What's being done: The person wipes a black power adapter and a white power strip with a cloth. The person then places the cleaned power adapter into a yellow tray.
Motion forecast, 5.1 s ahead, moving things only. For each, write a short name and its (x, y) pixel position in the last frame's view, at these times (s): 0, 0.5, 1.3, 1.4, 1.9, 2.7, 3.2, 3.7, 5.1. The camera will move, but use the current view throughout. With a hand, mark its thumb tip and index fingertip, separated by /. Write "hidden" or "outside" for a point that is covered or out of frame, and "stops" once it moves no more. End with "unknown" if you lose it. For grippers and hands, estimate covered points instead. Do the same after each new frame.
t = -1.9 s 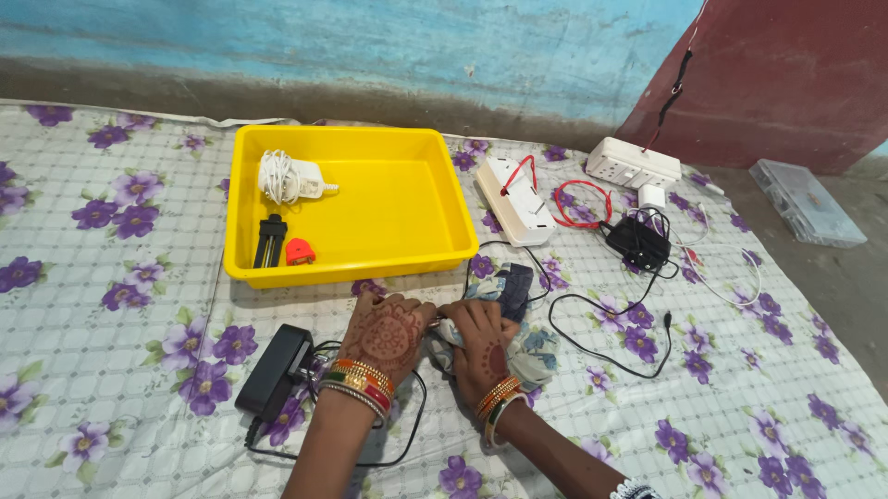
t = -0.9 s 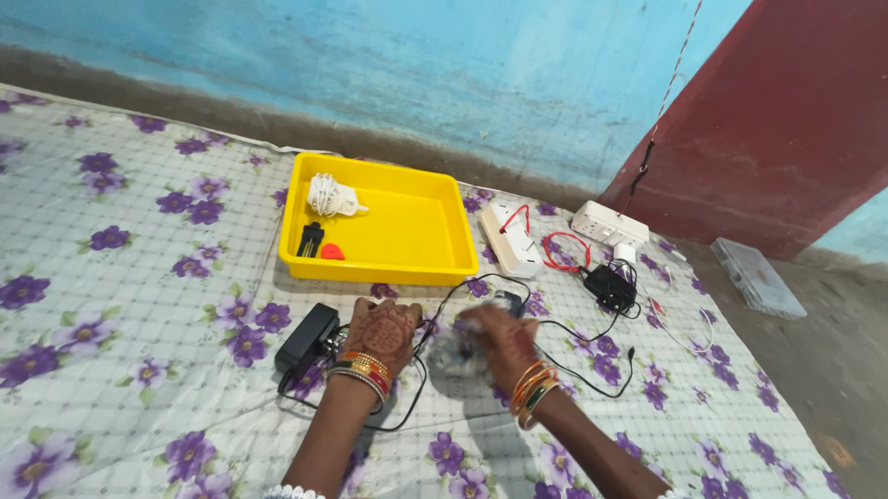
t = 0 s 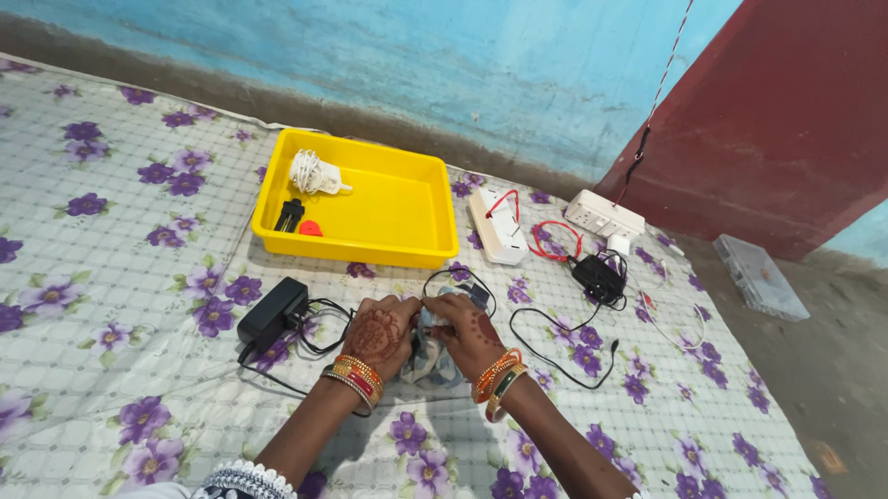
blue-grey patterned cloth: (433, 347) (429, 350) (445, 331) (443, 327) (440, 340) (435, 346) (430, 354) (442, 344) (432, 344)
left hand: (410, 325)/(416, 315) (403, 337)/(410, 321) (402, 313)/(417, 308) (391, 302)/(405, 298) (414, 320)/(422, 300) (412, 304)/(421, 293) (401, 300)/(409, 298) (415, 295)/(426, 290) (405, 316)/(417, 294)
right hand: (435, 333)/(426, 302) (433, 336)/(422, 316) (469, 308)/(459, 288) (470, 303)/(460, 282) (460, 320)/(451, 301) (437, 320)/(434, 302) (431, 317)/(430, 295) (461, 305)/(456, 285) (437, 319)/(424, 302)

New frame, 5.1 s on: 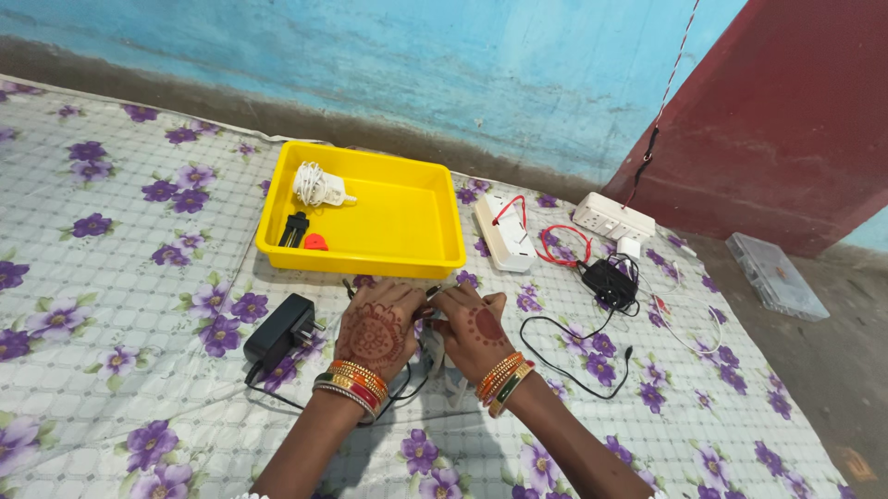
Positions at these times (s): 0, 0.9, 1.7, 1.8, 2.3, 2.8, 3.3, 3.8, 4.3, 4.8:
blue-grey patterned cloth: (438, 353) (448, 342) (441, 348) (447, 349) (445, 348) (440, 349) (454, 341) (449, 343) (443, 352) (443, 351)
left hand: (410, 325)/(421, 302) (420, 315)/(429, 294) (405, 318)/(426, 293) (402, 312)/(418, 303) (414, 312)/(425, 286) (414, 312)/(422, 298) (403, 305)/(414, 295) (416, 311)/(422, 292) (414, 310)/(419, 303) (407, 311)/(418, 307)
right hand: (443, 327)/(429, 310) (466, 316)/(453, 303) (447, 318)/(441, 308) (450, 316)/(446, 303) (454, 314)/(448, 301) (451, 318)/(440, 306) (461, 302)/(459, 289) (457, 307)/(450, 295) (442, 315)/(436, 302) (444, 314)/(442, 304)

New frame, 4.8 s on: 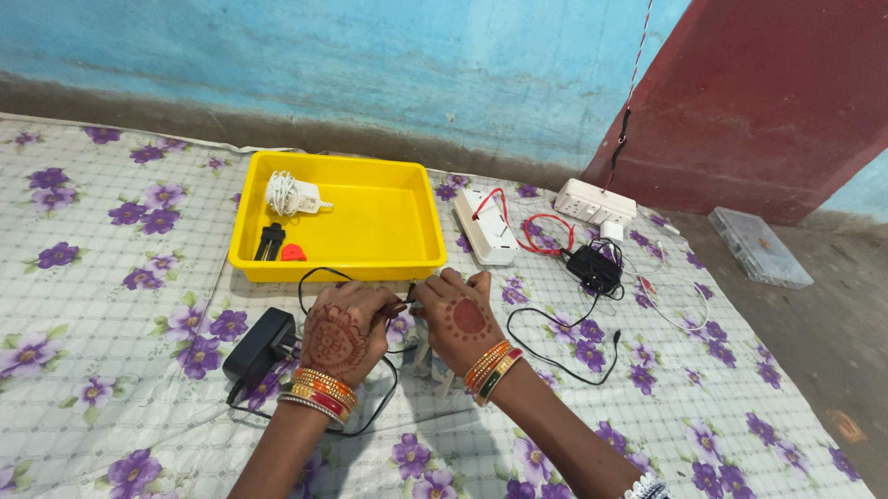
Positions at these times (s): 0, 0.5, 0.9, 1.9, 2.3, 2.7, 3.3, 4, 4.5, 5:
right hand: (423, 315)/(420, 305) (427, 314)/(422, 304) (422, 313)/(418, 306) (440, 321)/(424, 295) (442, 311)/(431, 296) (424, 310)/(418, 304) (416, 312)/(409, 307) (428, 307)/(421, 294) (419, 313)/(409, 306) (422, 322)/(409, 309)

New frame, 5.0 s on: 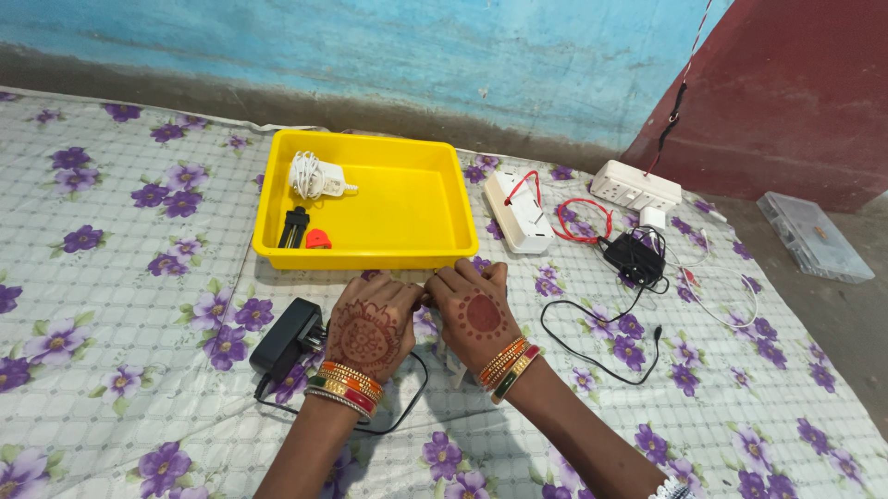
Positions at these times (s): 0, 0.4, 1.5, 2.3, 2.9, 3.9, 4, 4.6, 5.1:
left hand: (408, 312)/(417, 291) (408, 310)/(421, 292) (407, 307)/(418, 281) (412, 293)/(416, 274) (417, 308)/(421, 287) (407, 307)/(417, 292) (406, 309)/(417, 292) (410, 306)/(424, 278) (406, 314)/(415, 297)
right hand: (447, 311)/(433, 297) (447, 303)/(436, 290) (451, 309)/(438, 293) (468, 297)/(448, 279) (455, 308)/(440, 293) (459, 302)/(448, 292) (459, 305)/(448, 294) (453, 309)/(437, 297) (454, 305)/(441, 294)

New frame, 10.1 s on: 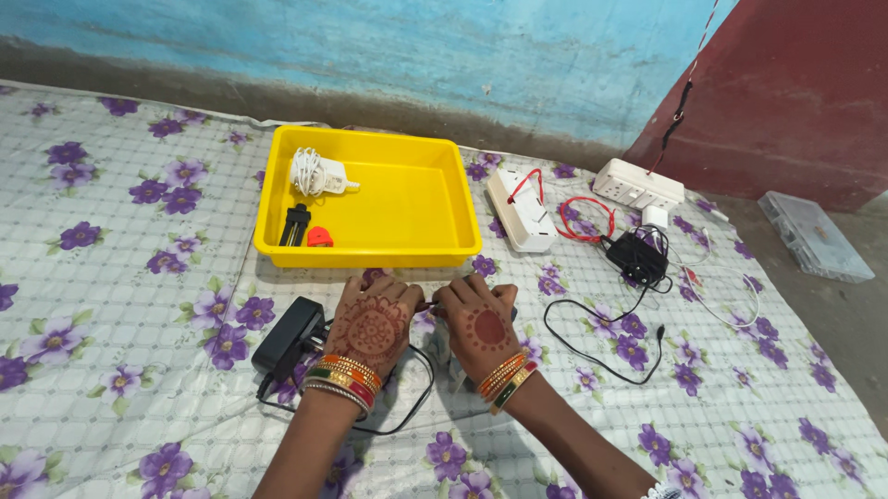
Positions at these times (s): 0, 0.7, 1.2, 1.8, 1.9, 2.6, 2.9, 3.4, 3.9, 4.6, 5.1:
blue-grey patterned cloth: (450, 352) (490, 319) (488, 316) (490, 317) (490, 316) (498, 324) (495, 320) (494, 325) (495, 329) (543, 319) (517, 316)
left hand: (408, 313)/(413, 304) (411, 351)/(418, 320) (404, 340)/(406, 330) (414, 351)/(414, 329) (413, 353)/(415, 332) (414, 347)/(411, 339) (410, 346)/(407, 340) (399, 351)/(403, 336) (415, 353)/(419, 335) (416, 359)/(417, 350) (420, 357)/(420, 346)
right hand: (452, 319)/(439, 306) (430, 341)/(426, 327) (436, 329)/(431, 318) (435, 335)/(427, 319) (435, 334)/(428, 319) (449, 328)/(439, 313) (448, 333)/(437, 316) (471, 379)/(450, 339) (459, 359)/(419, 324) (496, 334)/(477, 309) (470, 355)/(434, 327)

